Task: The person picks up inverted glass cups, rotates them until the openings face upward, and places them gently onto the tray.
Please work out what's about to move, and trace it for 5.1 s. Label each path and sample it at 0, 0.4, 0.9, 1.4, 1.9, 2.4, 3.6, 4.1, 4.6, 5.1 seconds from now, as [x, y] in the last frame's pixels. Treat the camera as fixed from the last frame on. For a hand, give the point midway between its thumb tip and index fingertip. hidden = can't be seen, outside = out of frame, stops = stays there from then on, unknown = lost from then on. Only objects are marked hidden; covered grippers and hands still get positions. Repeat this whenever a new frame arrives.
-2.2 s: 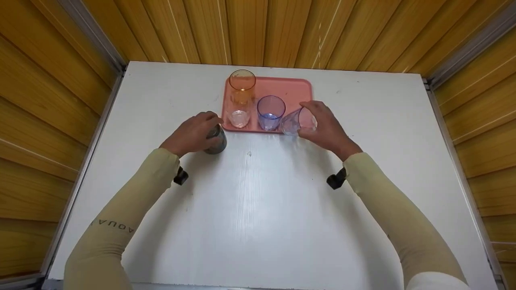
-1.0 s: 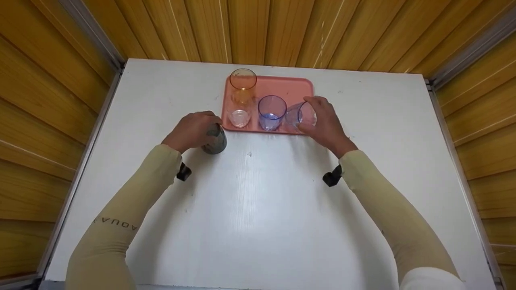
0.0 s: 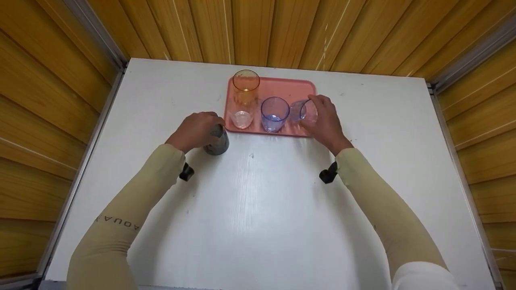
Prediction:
pale blue translucent glass: [302, 113] [302, 111] [302, 109] [302, 106] [303, 104] [303, 102] [302, 95] [300, 91] stops
right hand: [307, 111] [307, 108] [306, 107] [306, 104] [305, 101] [306, 98] [304, 92] [304, 89] [306, 84] [306, 83]

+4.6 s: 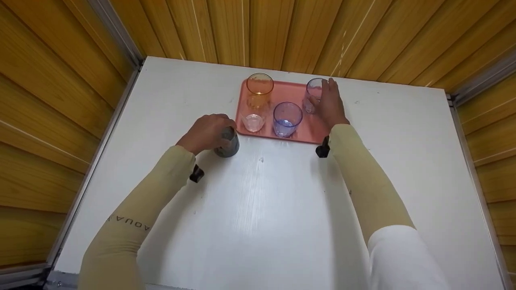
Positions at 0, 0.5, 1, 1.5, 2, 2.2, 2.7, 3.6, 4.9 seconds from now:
smoky gray glass: [227, 140] [227, 140] [227, 140] [227, 140] [227, 140] [227, 139] [230, 139] [234, 138] [238, 137]
left hand: [238, 141] [237, 140] [238, 140] [238, 140] [238, 140] [238, 140] [240, 139] [242, 136] [245, 131]
right hand: [320, 90] [321, 90] [324, 91] [325, 95] [327, 98] unknown

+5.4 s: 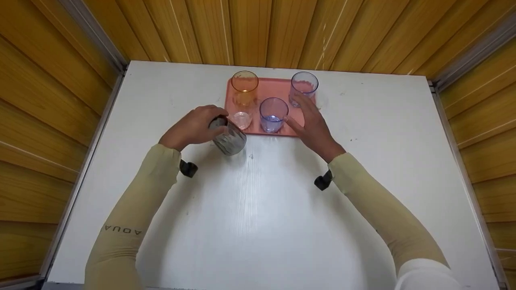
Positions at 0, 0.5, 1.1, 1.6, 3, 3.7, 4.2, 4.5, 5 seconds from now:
smoky gray glass: [228, 135] [231, 135] [233, 133] [234, 132] [241, 129] [244, 129] [248, 129] stops
left hand: [233, 127] [233, 124] [234, 122] [234, 120] [241, 116] [243, 115] stops
right hand: [291, 109] [291, 111] [292, 113] [287, 116] [275, 128] [266, 133] stops

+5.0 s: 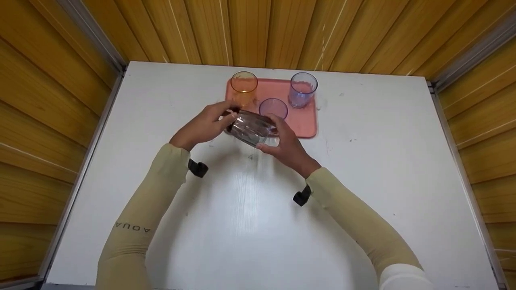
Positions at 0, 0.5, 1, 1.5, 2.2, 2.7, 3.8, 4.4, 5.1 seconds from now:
smoky gray glass: [251, 128] [253, 129] [255, 129] [256, 129] [257, 130] [258, 130] [259, 128] [263, 130] [264, 132]
left hand: [245, 114] [251, 118] [256, 125] [259, 127] [264, 134] [264, 134] [263, 129] [265, 131] [269, 133]

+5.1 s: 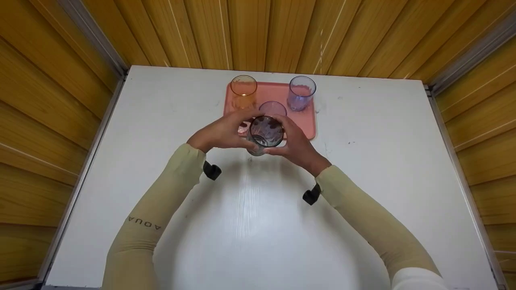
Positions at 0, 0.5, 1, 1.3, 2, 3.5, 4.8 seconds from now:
smoky gray glass: [264, 135] [264, 135] [266, 135] [268, 134] [273, 132] [286, 130] [294, 126]
right hand: [270, 136] [268, 137] [268, 135] [269, 135] [274, 133] [288, 129] [295, 125]

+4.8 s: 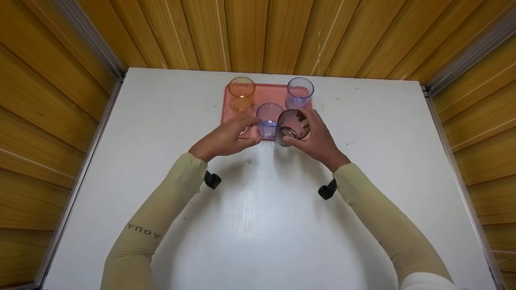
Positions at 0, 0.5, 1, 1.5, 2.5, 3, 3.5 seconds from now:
right hand: [294, 126] [297, 123] [300, 120] stops

